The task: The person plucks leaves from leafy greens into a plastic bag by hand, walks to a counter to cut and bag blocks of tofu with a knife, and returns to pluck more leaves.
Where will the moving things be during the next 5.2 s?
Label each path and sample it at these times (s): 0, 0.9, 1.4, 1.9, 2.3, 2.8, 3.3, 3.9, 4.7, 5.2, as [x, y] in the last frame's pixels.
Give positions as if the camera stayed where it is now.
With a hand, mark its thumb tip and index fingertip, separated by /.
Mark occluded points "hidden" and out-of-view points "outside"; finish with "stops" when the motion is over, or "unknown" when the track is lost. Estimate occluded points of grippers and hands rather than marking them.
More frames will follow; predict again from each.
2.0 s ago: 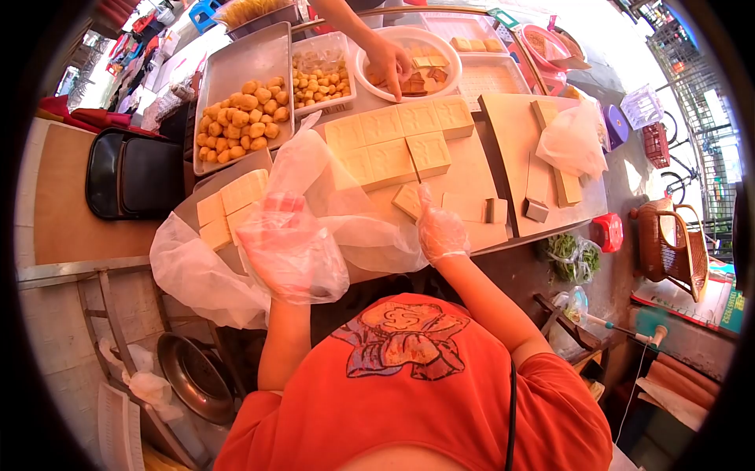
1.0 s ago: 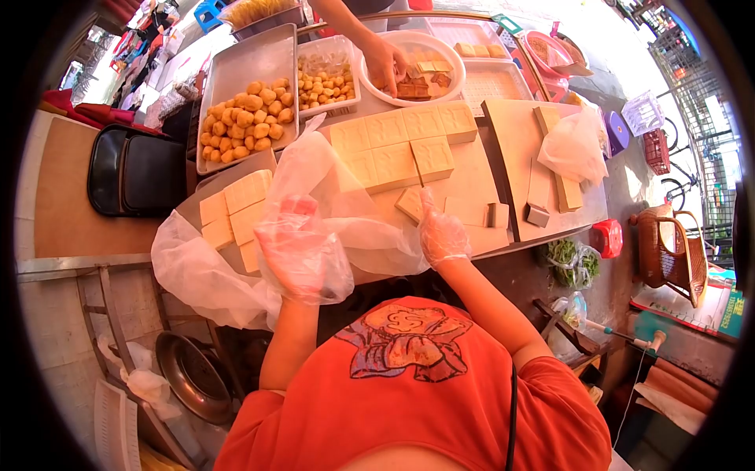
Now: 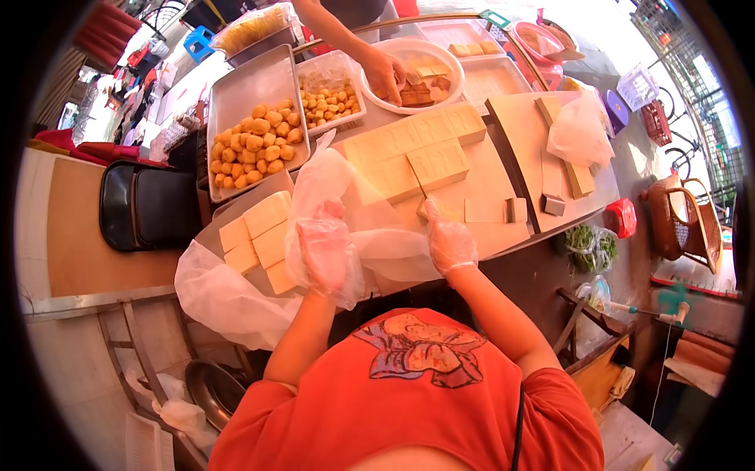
black-handled knife: [423, 193] [424, 197] [429, 200] [428, 199] [421, 191] [413, 203] [386, 224] hidden hidden hidden
clear plastic bag: [328, 253] [336, 253] [344, 257] [346, 261] [339, 262] [325, 256] [371, 257] hidden hidden hidden
left hand: [300, 225]/[326, 202] [313, 221]/[340, 203] [318, 220]/[347, 203] [320, 227]/[349, 209] [316, 231]/[343, 214] [313, 234]/[334, 216] [402, 254]/[399, 233] outside outside outside
right hand: [440, 228]/[432, 205] [438, 229]/[431, 207] [441, 237]/[436, 209] [440, 231]/[430, 206] [434, 215]/[430, 198] [432, 221]/[433, 217] [438, 246]/[417, 226] [402, 321]/[386, 321] [435, 460]/[433, 465] outside

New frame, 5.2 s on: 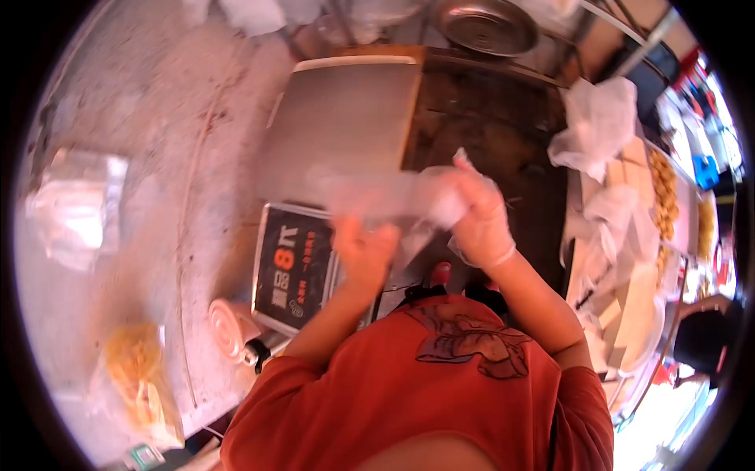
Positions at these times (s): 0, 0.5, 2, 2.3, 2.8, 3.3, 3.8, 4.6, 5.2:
clear plastic bag: [395, 200] [560, 258] [653, 280] [643, 302] [624, 307] [626, 313] [611, 322] [539, 250] [311, 253]
metal scraper: [581, 357] [581, 357] [581, 357] [585, 359] [612, 349] [619, 373] [613, 358] hidden hidden
long tofu block: [623, 316] [623, 316] [623, 316] [623, 316] [619, 324] [632, 348] [617, 315] [499, 260] [287, 252]
left hand: [384, 218]/[375, 203] [552, 251]/[552, 262] [688, 261]/[684, 247] [658, 311]/[658, 294] [628, 327]/[637, 308] [647, 298]/[642, 297] [626, 283]/[637, 297] [472, 226]/[505, 230] [272, 239]/[279, 231]
right hand: [435, 207]/[432, 181] [581, 278]/[598, 263] [559, 378]/[555, 373] [585, 378]/[581, 376] [598, 347]/[608, 348] [624, 377]/[623, 371] [608, 374]/[612, 372] [621, 257]/[613, 239] [353, 273]/[353, 272]

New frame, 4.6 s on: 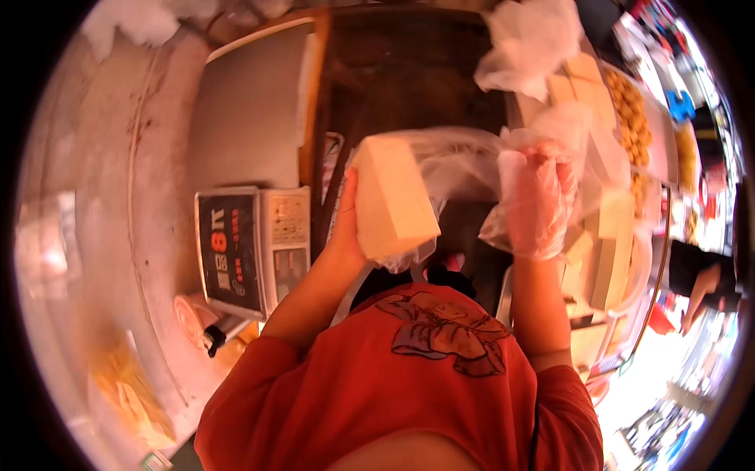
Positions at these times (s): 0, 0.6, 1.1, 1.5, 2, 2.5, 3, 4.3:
clear plastic bag: [431, 177] [222, 230] [234, 236] [234, 236] [234, 236] [234, 236] [213, 237] [685, 306]
long tofu block: [394, 198] [211, 235] [215, 244] [215, 244] [215, 244] [215, 244] [208, 242] [665, 294]
left hand: [349, 165]/[398, 163] [195, 225]/[204, 217] [196, 286]/[191, 286] [285, 304]/[280, 301] [300, 324]/[299, 319] [254, 286]/[231, 282] [206, 274]/[201, 273] [552, 161]/[555, 152]
right hand: [542, 165]/[528, 143] [238, 240]/[241, 240] [342, 209]/[344, 202] [315, 237]/[313, 237] [301, 236]/[298, 234] [293, 248]/[261, 216] [218, 224]/[212, 209] [716, 333]/[710, 333]

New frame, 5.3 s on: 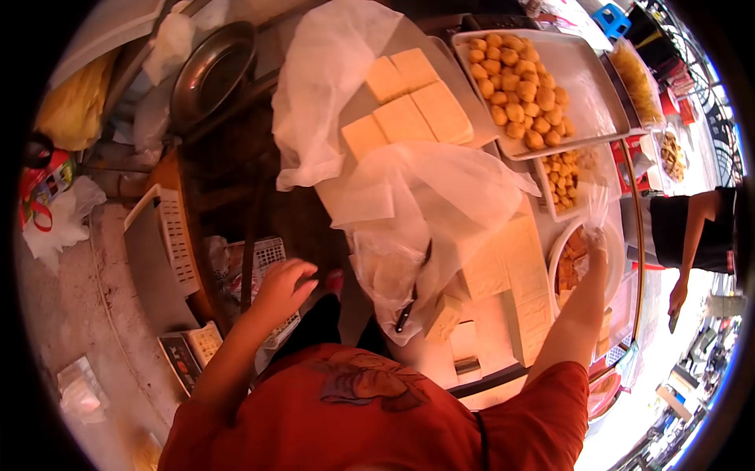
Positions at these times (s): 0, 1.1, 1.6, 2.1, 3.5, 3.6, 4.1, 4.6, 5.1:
sheer white cloth: [425, 206] [478, 209] [496, 276] stops
sheer white cloth: [321, 88] [321, 88] [321, 88] [321, 88] [321, 88] [332, 91] [356, 120] [332, 438] hidden
left hand: [314, 284]/[312, 271] [301, 248]/[300, 216] [363, 319]/[381, 301] [387, 318]/[409, 297] [293, 54]/[297, 66] [316, 45]/[319, 47] [450, 216]/[478, 193] [337, 439]/[348, 446] [356, 425]/[364, 421]
right hand: [581, 234]/[582, 229] [514, 224]/[527, 207] [489, 411]/[483, 415] [397, 341]/[403, 339] [399, 379]/[419, 385] [400, 391]/[417, 396] [378, 421]/[390, 426] [346, 448]/[353, 453] [331, 451]/[333, 448]

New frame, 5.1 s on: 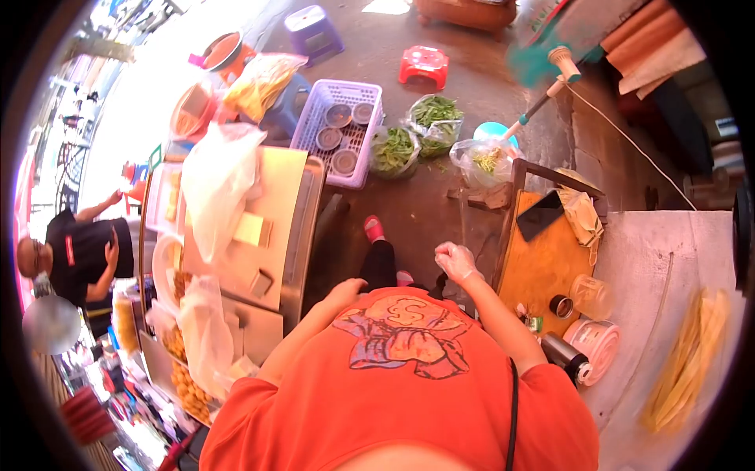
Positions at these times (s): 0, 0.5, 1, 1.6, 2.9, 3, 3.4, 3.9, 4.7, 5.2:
left hand: [368, 296]/[365, 285] [373, 192]/[370, 187] [379, 117]/[372, 120] [411, 62]/[394, 58] [389, 14]/[395, 24] [392, 8]/[396, 16] outside [439, 91]/[441, 95] [445, 96]/[445, 100] [437, 102]/[437, 103]
right hand: [439, 257]/[440, 252] [447, 188]/[449, 186] [450, 82]/[448, 79] [487, 24]/[483, 24] outside outside outside [421, 111]/[422, 111] [432, 107]/[432, 112] [442, 87]/[446, 87]

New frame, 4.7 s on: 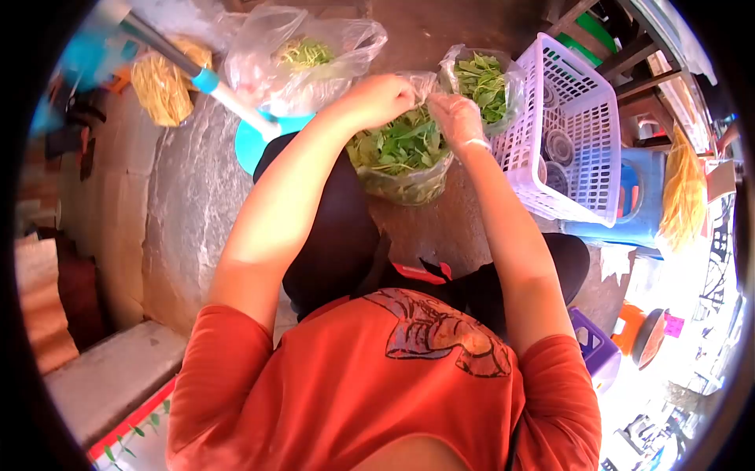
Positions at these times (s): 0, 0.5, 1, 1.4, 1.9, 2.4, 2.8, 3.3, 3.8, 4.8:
leafy green sprig: [422, 104] [410, 126] [425, 79] [425, 82] [428, 89] [419, 82] [411, 94] hidden hidden hidden
leafy green sprig: hidden hidden hidden hidden hidden hidden [426, 139] [411, 93] [412, 71] [320, 43]
left hand: [408, 104]/[406, 103] [421, 116]/[417, 126] [402, 89]/[399, 91] [417, 83]/[418, 88] [424, 83]/[424, 92] [416, 73]/[415, 79] [406, 90]/[404, 91] [406, 90]/[402, 96] [409, 70]/[409, 77] [308, 29]/[309, 30]
right hand: [433, 107]/[433, 99] [413, 144]/[404, 137] [453, 74]/[456, 61] [449, 84]/[448, 84] [438, 84]/[434, 87] [432, 86]/[426, 87] [429, 157]/[432, 155] [425, 92]/[427, 89] [416, 79]/[413, 82] [495, 51]/[501, 51]

